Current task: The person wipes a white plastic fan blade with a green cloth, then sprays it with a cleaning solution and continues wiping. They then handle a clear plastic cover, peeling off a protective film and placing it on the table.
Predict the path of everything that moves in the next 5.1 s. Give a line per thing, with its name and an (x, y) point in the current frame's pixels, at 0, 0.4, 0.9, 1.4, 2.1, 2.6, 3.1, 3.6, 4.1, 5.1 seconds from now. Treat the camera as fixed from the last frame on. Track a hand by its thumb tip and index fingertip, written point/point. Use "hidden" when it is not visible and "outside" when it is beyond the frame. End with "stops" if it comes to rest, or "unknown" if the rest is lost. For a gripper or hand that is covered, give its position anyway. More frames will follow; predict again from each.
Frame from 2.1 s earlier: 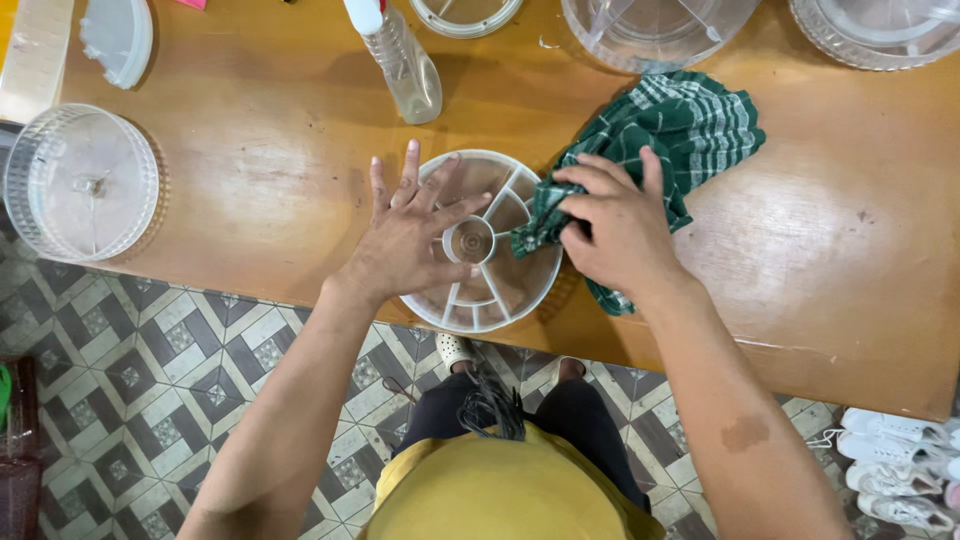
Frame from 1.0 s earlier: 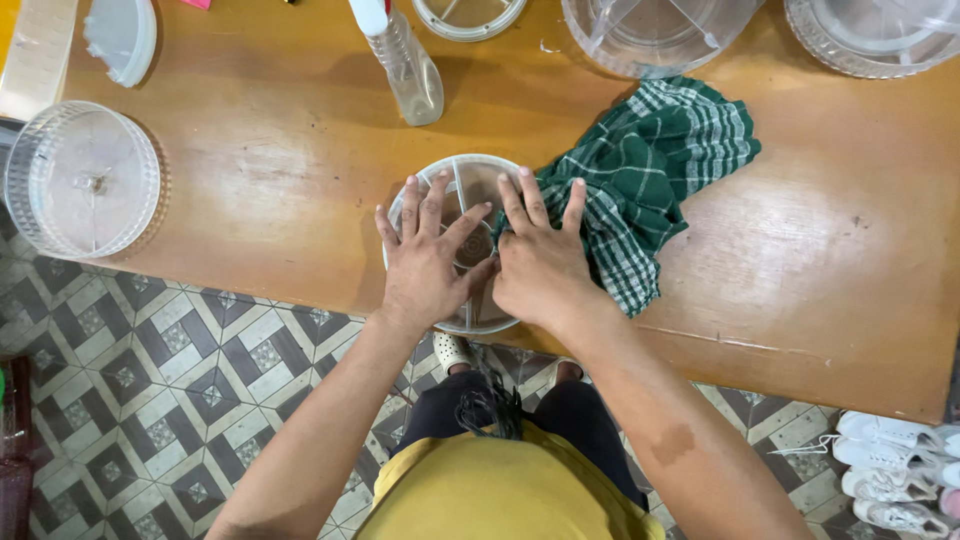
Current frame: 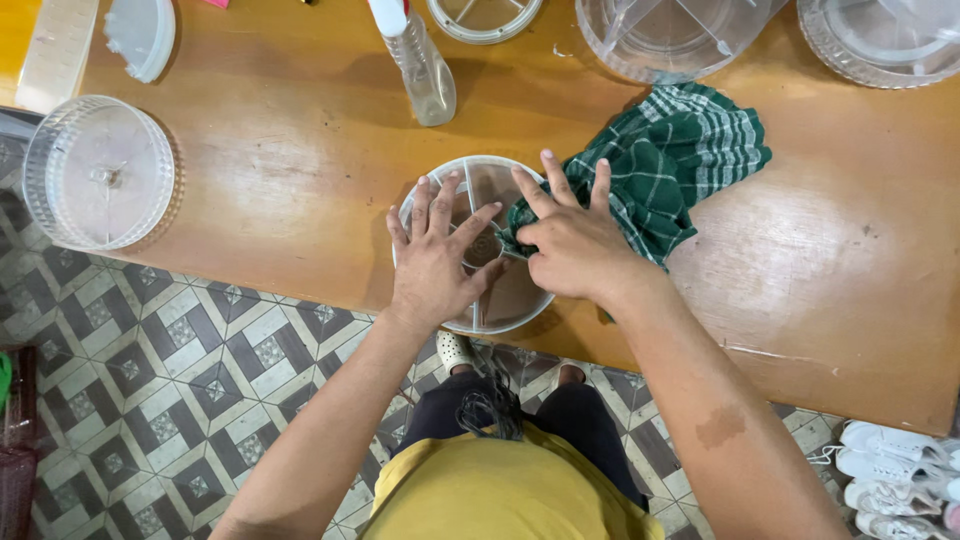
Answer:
left hand: (505, 267)/(496, 207) (504, 270)/(496, 211) (504, 270)/(499, 209) (503, 266)/(501, 204) (502, 272)/(500, 213) (506, 270)/(503, 208) (504, 273)/(501, 208) (509, 276)/(513, 210) (518, 317)/(516, 211) (524, 314)/(509, 233)
right hand: (542, 266)/(527, 260) (555, 245)/(559, 235) (539, 261)/(541, 254) (554, 273)/(536, 263) (549, 255)/(558, 246) (568, 287)/(574, 267) (565, 286)/(573, 263) (578, 265)/(575, 269) (555, 303)/(554, 287) (573, 301)/(559, 274)

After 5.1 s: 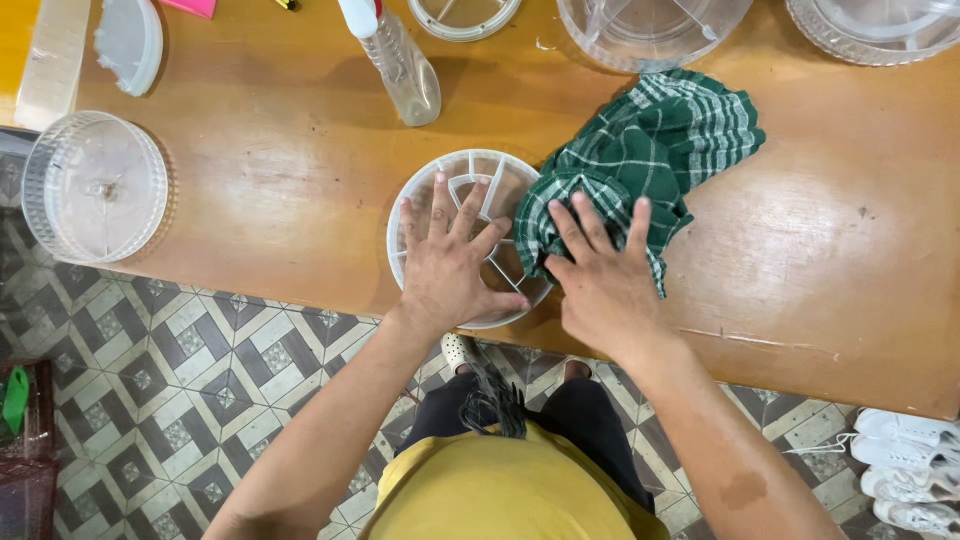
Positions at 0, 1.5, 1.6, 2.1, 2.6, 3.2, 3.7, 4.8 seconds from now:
green plaid cloth: (639, 165) (654, 160) (656, 158) (652, 158) (650, 158) (650, 159) (650, 158) (659, 166)
left hand: (521, 310)/(502, 228) (519, 304)/(498, 198) (524, 303)/(493, 199) (516, 302)/(497, 196) (518, 305)/(500, 197) (520, 305)/(498, 195) (520, 304)/(499, 196) (519, 312)/(501, 203)
right hand: (570, 294)/(554, 267) (544, 213)/(543, 212) (524, 224)/(522, 231) (541, 244)/(551, 252) (533, 241)/(546, 237) (542, 211)/(546, 213) (534, 254)/(544, 247) (556, 234)/(579, 243)

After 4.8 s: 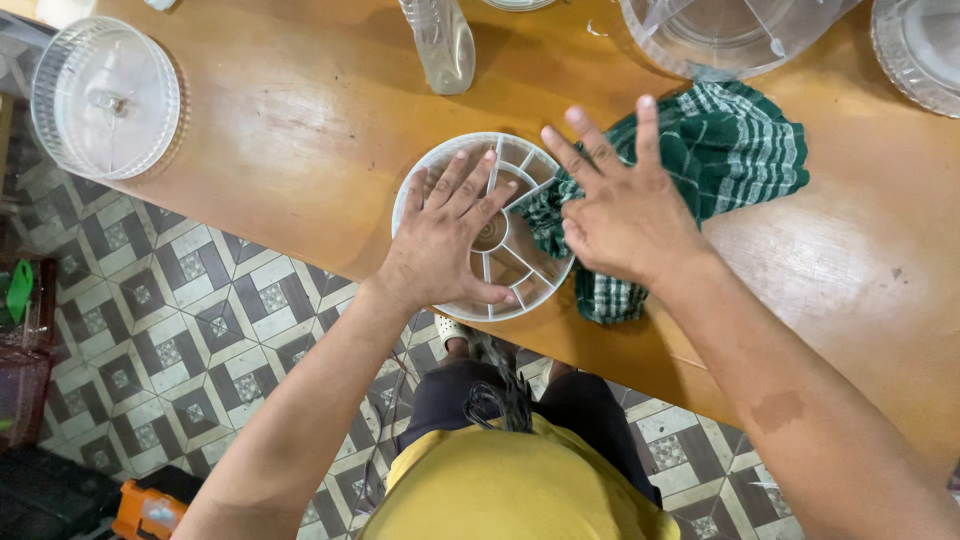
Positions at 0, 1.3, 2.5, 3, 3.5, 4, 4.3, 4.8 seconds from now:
left hand: (511, 301)/(510, 186) (507, 293)/(517, 181) (505, 299)/(519, 187) (507, 300)/(519, 191) (509, 293)/(519, 184) (510, 298)/(520, 186) (504, 290)/(519, 190) (499, 271)/(526, 185)
right hand: (561, 227)/(584, 241) (562, 249)/(591, 236) (544, 226)/(562, 237) (556, 241)/(551, 241) (557, 284)/(578, 290) (560, 228)/(574, 224) (521, 255)/(536, 252) (517, 264)/(542, 250)

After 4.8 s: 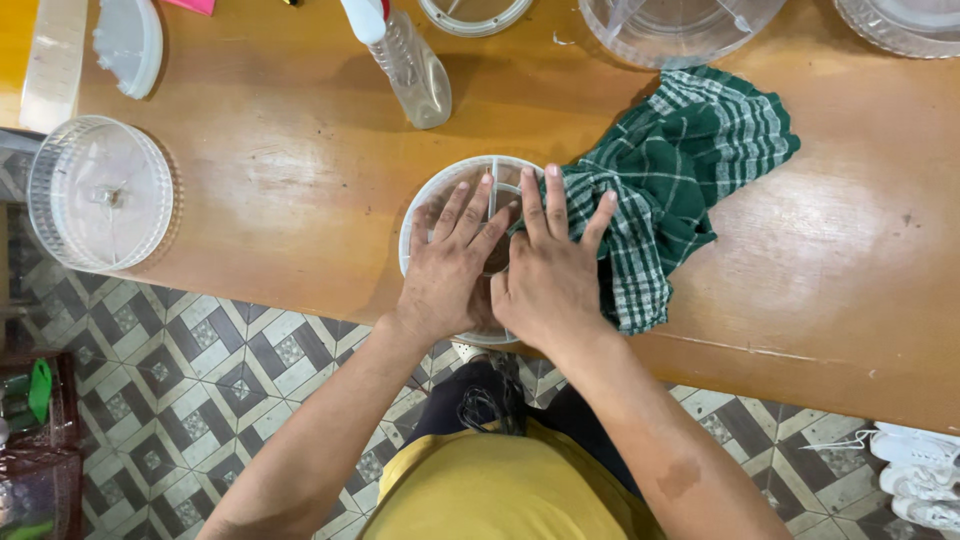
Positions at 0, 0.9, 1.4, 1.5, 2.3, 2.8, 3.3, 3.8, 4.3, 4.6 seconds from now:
round white divided plastic tray: (490, 249) (494, 248) (489, 245) (490, 244) (490, 241) (497, 260) (489, 270) stops
green plaid cloth: (672, 175) (678, 167) (666, 159) (667, 156) (679, 152) (702, 169) (659, 178) (664, 182) stops
left hand: (501, 287)/(512, 200) (516, 316)/(510, 208) (520, 310)/(510, 197) (523, 309)/(509, 196) (517, 310)/(514, 198) (550, 285)/(476, 215) (538, 329)/(508, 239) (526, 319)/(511, 237) (511, 316)/(509, 237) (502, 317)/(513, 239)
right hand: (517, 278)/(539, 259) (524, 282)/(545, 259) (588, 296)/(576, 291) (553, 269)/(544, 256) (576, 239)/(594, 232) (645, 190)/(643, 182) (567, 268)/(581, 254) (577, 278)/(585, 269) (578, 283)/(590, 263) (584, 293)/(596, 286)

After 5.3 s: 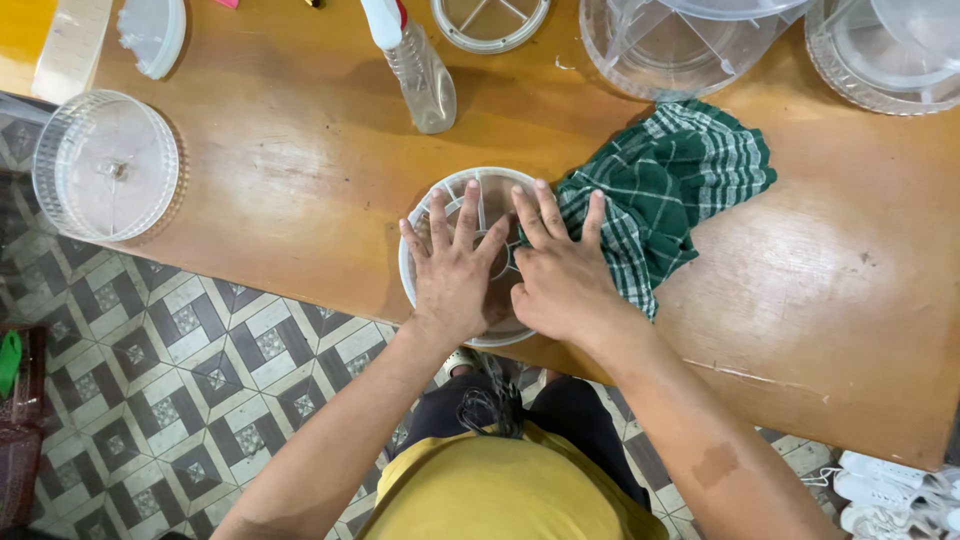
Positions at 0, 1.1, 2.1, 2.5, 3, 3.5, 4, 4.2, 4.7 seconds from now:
left hand: (508, 299)/(509, 216) (523, 291)/(506, 231) (528, 287)/(509, 226) (526, 288)/(501, 238) (524, 288)/(505, 228) (517, 265)/(511, 234) (516, 263)/(507, 237) (516, 260)/(505, 237) (516, 260)/(495, 244)
right hand: (528, 289)/(537, 267) (548, 272)/(558, 257) (538, 273)/(539, 261) (556, 265)/(576, 253) (547, 289)/(549, 282) (582, 276)/(577, 257) (576, 274)/(576, 267) (571, 259)/(572, 247) (584, 288)/(570, 269)

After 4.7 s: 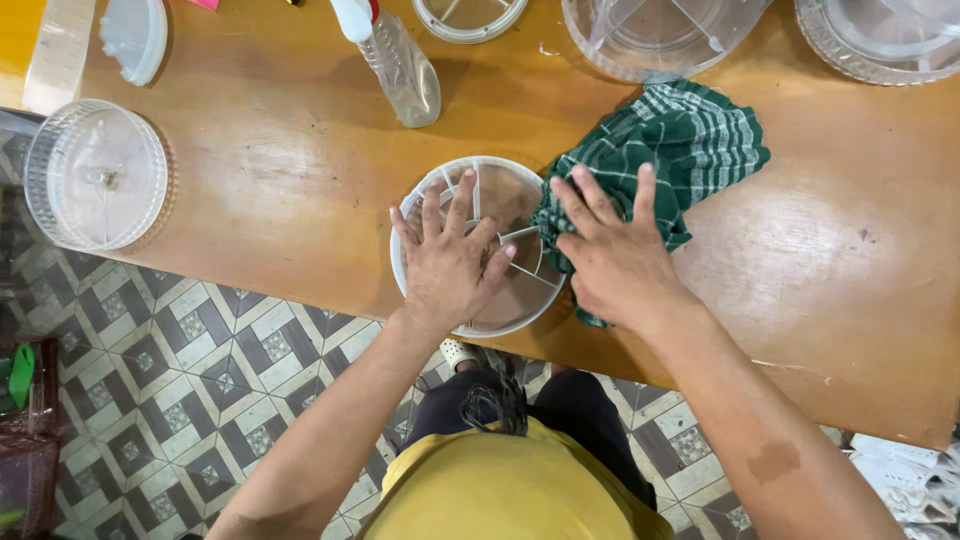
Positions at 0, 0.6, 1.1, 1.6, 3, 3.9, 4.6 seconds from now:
green plaid cloth: (651, 170) (650, 172) (649, 166) (643, 166) (641, 193) (673, 168) (668, 173)
left hand: (510, 252)/(489, 237) (511, 252)/(494, 233) (510, 250)/(494, 224) (503, 254)/(485, 237) (489, 244)/(497, 207) (528, 290)/(494, 185) (530, 270)/(508, 209)
right hand: (580, 275)/(566, 258) (566, 245)/(558, 231) (572, 268)/(556, 246) (594, 263)/(556, 247) (498, 298)/(521, 284) (562, 247)/(563, 241) (572, 239)/(562, 219)

